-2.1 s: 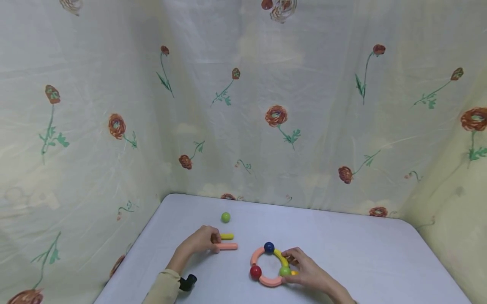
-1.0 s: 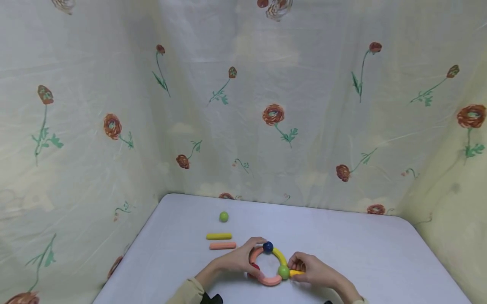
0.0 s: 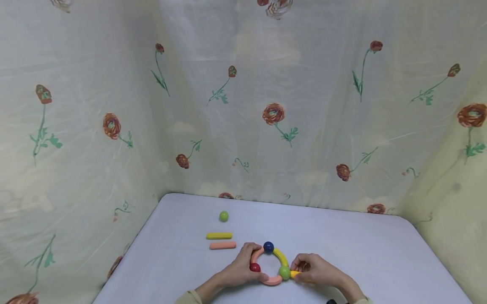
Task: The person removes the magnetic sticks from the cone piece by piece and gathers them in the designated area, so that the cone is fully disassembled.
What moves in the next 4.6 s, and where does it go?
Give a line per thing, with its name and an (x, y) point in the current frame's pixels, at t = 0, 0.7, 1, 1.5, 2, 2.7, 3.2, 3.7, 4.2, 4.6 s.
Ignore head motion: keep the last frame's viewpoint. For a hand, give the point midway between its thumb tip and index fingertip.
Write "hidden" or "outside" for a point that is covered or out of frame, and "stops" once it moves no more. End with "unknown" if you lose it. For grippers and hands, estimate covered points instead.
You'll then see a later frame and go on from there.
orange-yellow straight stick: (296, 274) (303, 273) (322, 250) (332, 247) (343, 254) stops
pink curved stick: (272, 281) (272, 281) (272, 281) (272, 281) (272, 281) (281, 279) (287, 269) stops
pink curved stick: (256, 254) (257, 255) (257, 254) (257, 254) (259, 252) (254, 266) (261, 276) stops
yellow curved stick: (281, 257) (281, 257) (281, 257) (281, 257) (281, 257) (275, 252) (268, 250) stops
red ball: (255, 269) (256, 268) (255, 269) (256, 268) (254, 271) (264, 278) (278, 281) stops
dark blue ball: (269, 247) (269, 247) (269, 247) (269, 247) (269, 247) (259, 250) (255, 258) stops
light green ball: (285, 272) (285, 272) (285, 272) (285, 272) (285, 272) (286, 262) (282, 254) stops
left hand: (269, 253) (270, 253) (270, 253) (270, 253) (271, 241) (267, 246) (266, 255) (272, 254) unknown
right hand: (295, 266) (302, 264) (318, 245) (329, 240) (303, 250) (288, 253) (286, 246) (288, 254) (291, 257) (292, 259)

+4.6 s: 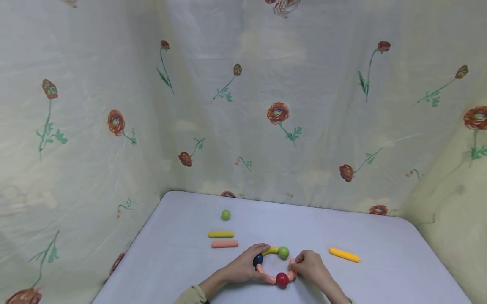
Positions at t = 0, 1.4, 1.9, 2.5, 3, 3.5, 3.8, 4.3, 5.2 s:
pink curved stick: (292, 272) hidden (327, 273) stops
red ball: (282, 279) (282, 279) (281, 277) (282, 280) (295, 236) (293, 231) (292, 230) (294, 234) (294, 234)
right hand: (294, 259) (300, 259) (282, 269) (284, 272) (296, 230) (295, 224) (294, 225) (297, 225) (273, 271)

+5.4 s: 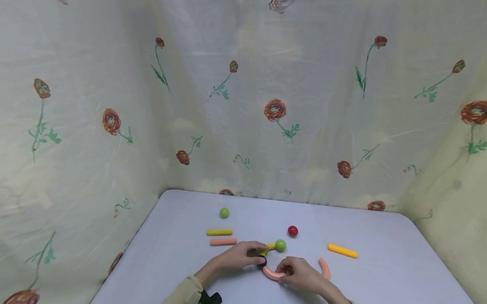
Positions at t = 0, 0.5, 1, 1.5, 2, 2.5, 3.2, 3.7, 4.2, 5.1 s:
pink curved stick: (272, 275) (289, 268) (288, 265) (298, 268) (315, 270) stops
yellow curved stick: (269, 248) (266, 254) (265, 255) (266, 255) (265, 255) (265, 254) (265, 255) (261, 262) stops
dark blue ball: (262, 262) (273, 268) (274, 269) (274, 269) (273, 269) (273, 268) (274, 268) (276, 270) (277, 270) (279, 233)
light green ball: (280, 246) (269, 241) (271, 241) (272, 242) (272, 242) (271, 242) (270, 243) (259, 246) stops
left hand: (271, 247) (277, 258) (275, 248) (276, 248) unknown
right hand: (280, 269) (293, 255) (292, 253) (300, 257) (315, 259) (302, 254) (276, 259) (277, 262) (279, 261) (281, 228)

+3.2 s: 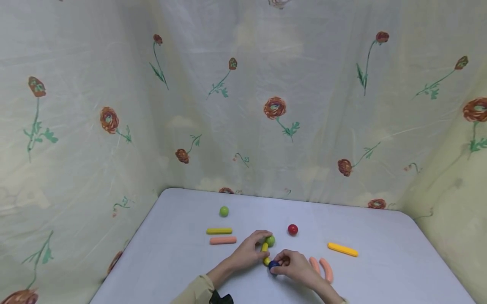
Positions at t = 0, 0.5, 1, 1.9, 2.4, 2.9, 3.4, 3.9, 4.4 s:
yellow curved stick: (265, 254) (260, 261) (262, 261) (262, 261) (262, 261) (260, 259) (269, 263) (280, 262) (282, 264)
dark blue ball: (274, 267) (276, 269) (277, 269) (279, 232) stops
light green ball: (269, 241) (259, 245) (260, 246) (260, 245) (260, 245) (261, 245) (260, 249) (266, 262) (269, 266)
left hand: (275, 237) (268, 241) (269, 242) (269, 241) (269, 241) (265, 230) (265, 239) (271, 254) (274, 258)
right hand: (276, 258) (277, 261) (279, 260) (281, 227) (282, 231) (270, 256) (278, 258) (286, 247) (287, 248)

